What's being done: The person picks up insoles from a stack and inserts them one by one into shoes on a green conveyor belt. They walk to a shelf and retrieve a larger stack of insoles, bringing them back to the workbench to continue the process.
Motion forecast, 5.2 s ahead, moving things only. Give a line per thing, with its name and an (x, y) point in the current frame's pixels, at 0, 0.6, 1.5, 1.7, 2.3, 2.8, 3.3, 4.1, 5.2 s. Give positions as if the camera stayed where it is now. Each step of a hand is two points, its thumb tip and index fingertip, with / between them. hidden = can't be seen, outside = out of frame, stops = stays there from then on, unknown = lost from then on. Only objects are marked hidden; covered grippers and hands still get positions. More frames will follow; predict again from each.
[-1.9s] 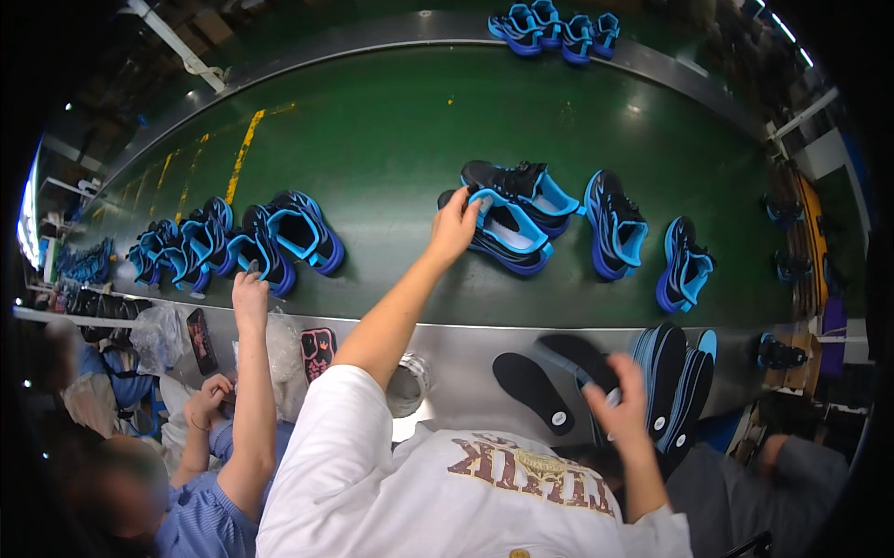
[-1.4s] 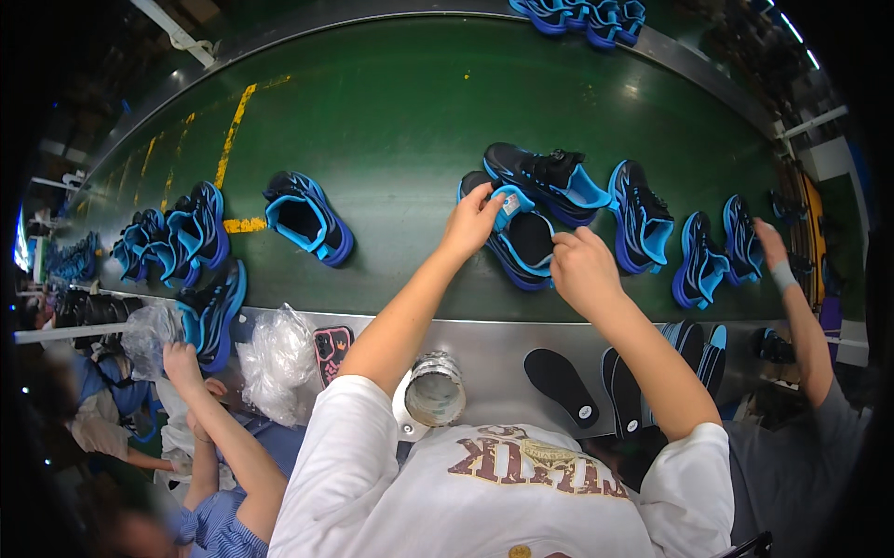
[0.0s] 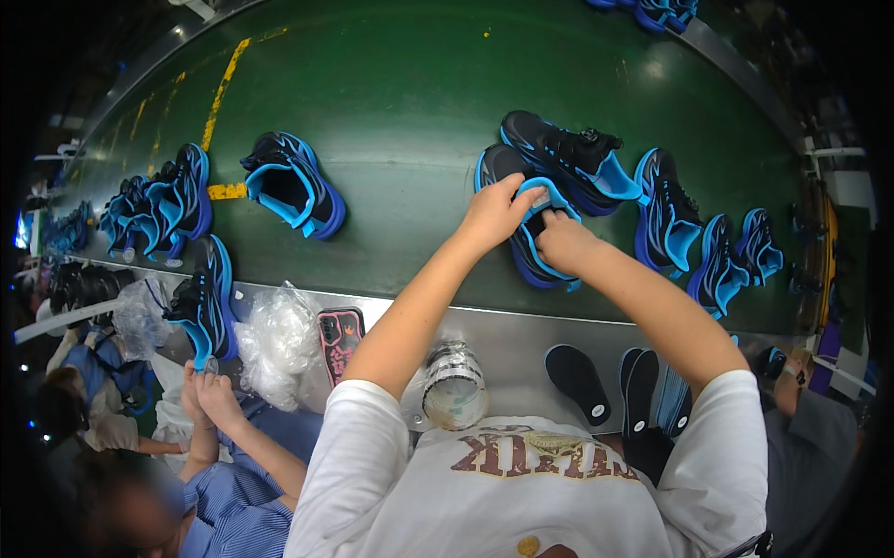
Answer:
black and blue sneaker: (525, 219) (531, 218) (529, 220) (538, 232) (516, 211) stops
black and blue sneaker: (568, 162) (568, 162) (568, 162) (568, 162) (561, 164) (592, 227) (594, 226) (595, 224) (604, 228)
black insole with blue underside: (577, 384) (577, 384) (577, 384) (577, 384) (592, 392) (691, 309) (646, 257) hidden hidden
left hand: (538, 191)/(521, 201) (562, 204)/(543, 182) (551, 216)/(542, 176) (557, 258)/(553, 231) (599, 157)/(570, 118) (618, 189)/(594, 204) (617, 197)/(594, 211) (616, 195)/(595, 209) (628, 206)/(612, 209)
right hand: (547, 252)/(545, 246) (533, 243)/(520, 224) (559, 286)/(564, 273) (563, 331)/(565, 318) (590, 421)/(610, 404) (680, 300)/(679, 310) (639, 272)/(640, 274) (608, 251)/(608, 247) (617, 270)/(610, 265)

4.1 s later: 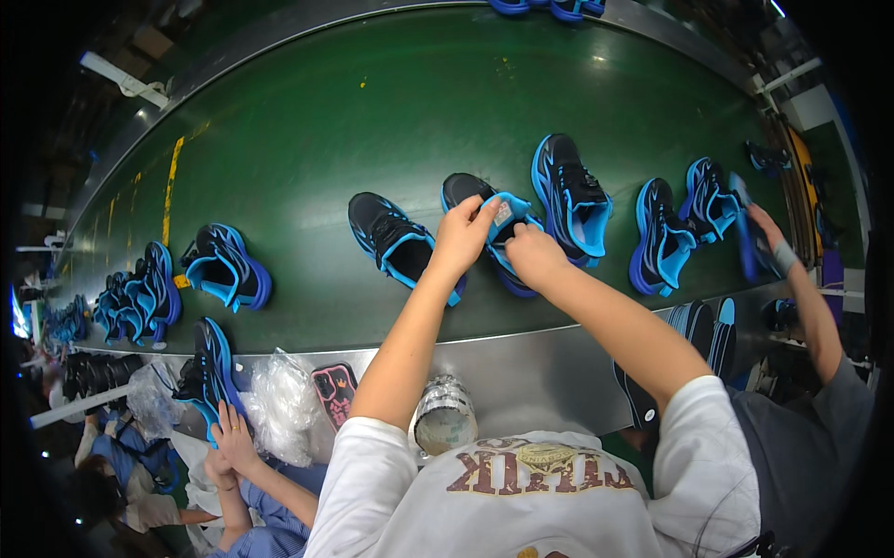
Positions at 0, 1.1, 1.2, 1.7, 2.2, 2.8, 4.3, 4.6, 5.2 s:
black and blue sneaker: (570, 199) (570, 199) (570, 199) (570, 199) (570, 199) (570, 199) (595, 232) stops
black insole with blue underside: (640, 381) (640, 381) (640, 381) (640, 381) (640, 381) (640, 381) (629, 239) (605, 228) hidden
left hand: (496, 201)/(483, 221) (512, 209)/(501, 215) (509, 216)/(493, 203) (504, 215)/(492, 198) (510, 242)/(501, 216) (474, 234)/(473, 214) (594, 178)/(575, 195) (603, 188)/(587, 201) (600, 197)/(583, 219)
right hand: (516, 255)/(517, 251) (535, 271)/(531, 267) (531, 269)/(511, 259) (510, 261)/(508, 259) (558, 307)/(559, 295) (630, 356)/(643, 332) (646, 264)/(647, 264) (604, 249)/(606, 243) (603, 248)/(600, 249)

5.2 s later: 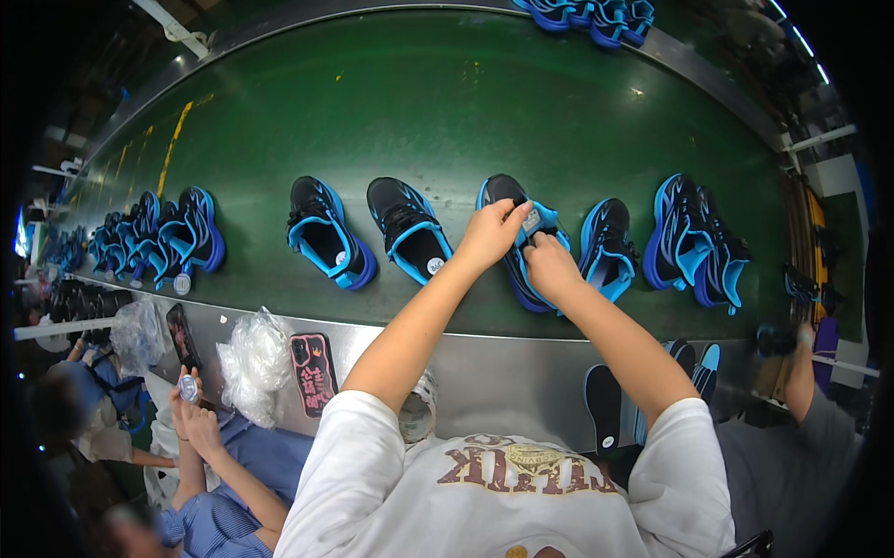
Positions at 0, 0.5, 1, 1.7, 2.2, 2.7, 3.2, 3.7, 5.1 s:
black and blue sneaker: (330, 233) (330, 233) (330, 233) (330, 233) (330, 233) (330, 233) (330, 233) (330, 233) (224, 334)
black insole with blue underside: (603, 407) (603, 407) (603, 407) (603, 407) (603, 407) (603, 407) (628, 410) (644, 411) (648, 394)
left hand: (527, 206)/(509, 227) (521, 202)/(504, 218) (548, 225)/(532, 208) (553, 241)/(539, 217) (534, 211)/(519, 189) (520, 249)/(524, 234) (556, 247)/(548, 220) (497, 231)/(483, 187) (199, 331)/(199, 328)
right hand: (532, 260)/(531, 260) (536, 274)/(537, 271) (540, 286)/(529, 283) (511, 262)/(504, 253) (533, 301)/(558, 300) (553, 330)/(555, 315) (524, 307)/(529, 265) (640, 393)/(652, 372) (642, 423)/(661, 403)

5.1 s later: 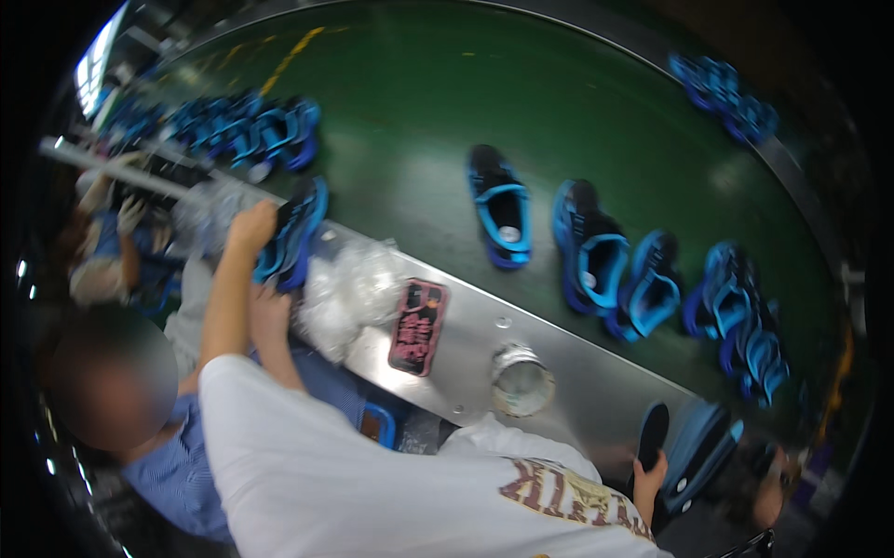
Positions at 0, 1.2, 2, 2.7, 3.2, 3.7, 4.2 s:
black and blue sneaker: (644, 286) (661, 295) stops
black insole with blue underside: (652, 437) (735, 381) (689, 298) hidden hidden (684, 314) (684, 314)
left hand: (273, 218)/(272, 217) (689, 260)/(676, 255) (688, 267)/(673, 272) (687, 275)/(678, 266) (684, 274)/(681, 261) (670, 284)/(677, 272) (662, 275)/(667, 265)
right hand: (637, 464)/(660, 451) (724, 383)/(716, 389) (672, 319)/(674, 317) (665, 311)/(665, 309) (660, 323)/(659, 319) (674, 343)/(677, 335) (675, 345)/(678, 339)

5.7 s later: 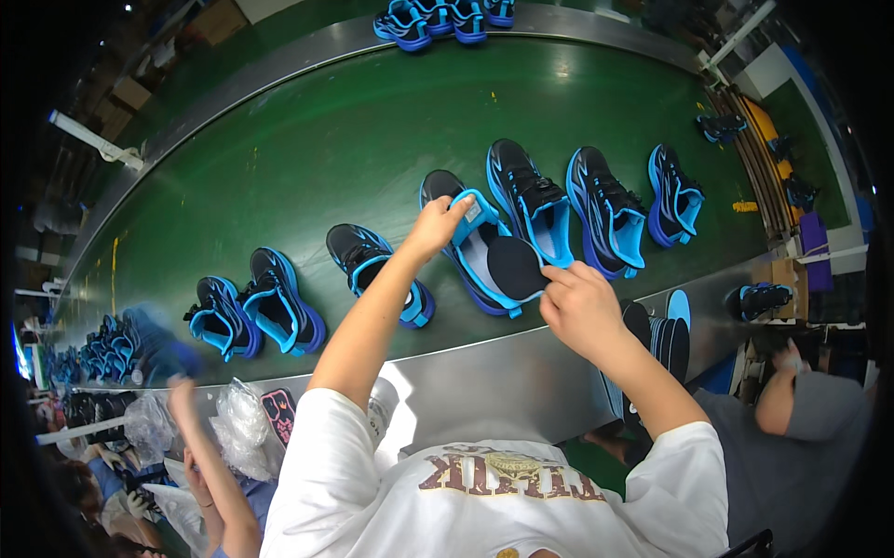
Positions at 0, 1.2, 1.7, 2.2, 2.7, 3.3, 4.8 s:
black and blue sneaker: (606, 212) (620, 198) (599, 215) stops
black insole with blue underside: (517, 268) (640, 347) (640, 347) (640, 347) (647, 324) (644, 333) hidden
stack of black and blue insoles: (629, 356) (629, 356) (629, 356) (629, 356) (629, 356) (629, 356) (660, 392)
stack of black and blue insoles: (672, 342) (672, 342) (672, 342) (661, 359) (688, 364) (680, 357) (740, 392)
left hand: (473, 197)/(461, 213) (453, 231)/(450, 219) (435, 227)/(433, 228) (341, 401)/(340, 416) (384, 410)/(373, 402) (404, 410)/(380, 397) (675, 409)/(695, 407)
right hand: (549, 300)/(553, 296) (648, 216)/(653, 215) (666, 253)/(675, 237) (683, 342)/(690, 341) (647, 350)/(665, 344) (699, 356)/(688, 357) (750, 420)/(742, 376)

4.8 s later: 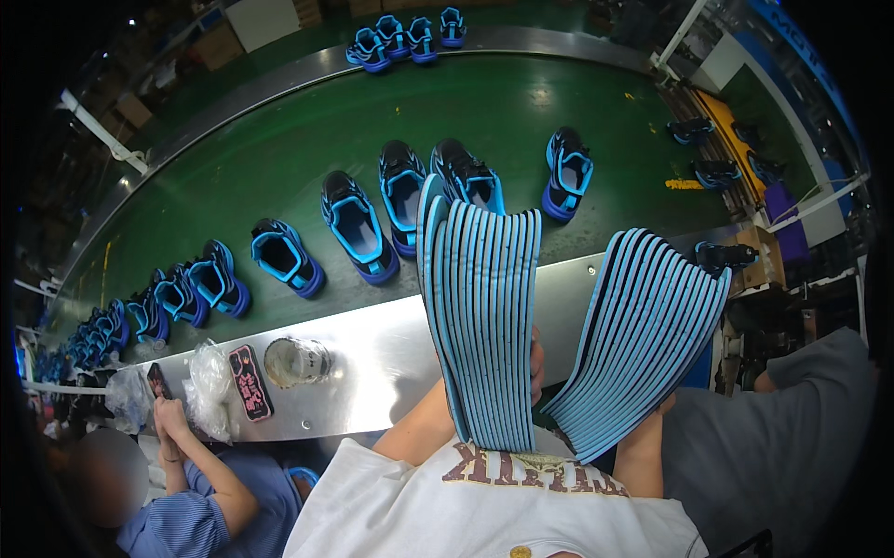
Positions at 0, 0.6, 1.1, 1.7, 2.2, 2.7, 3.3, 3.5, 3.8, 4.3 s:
stack of black and blue insoles: (479, 321) (508, 298) (549, 308) (673, 373) hidden hidden hidden hidden hidden hidden
stack of black and blue insoles: (640, 342) (633, 307) (599, 307) (631, 367) hidden hidden hidden hidden hidden hidden
left hand: (486, 332)/(532, 339) (475, 317)/(511, 315) (562, 319)/(523, 322) (671, 363)/(674, 317) outside outside unknown
right hand: (666, 379)/(648, 329) (649, 343)/(629, 318) (620, 294)/(607, 291) (644, 375)/(660, 356) unknown

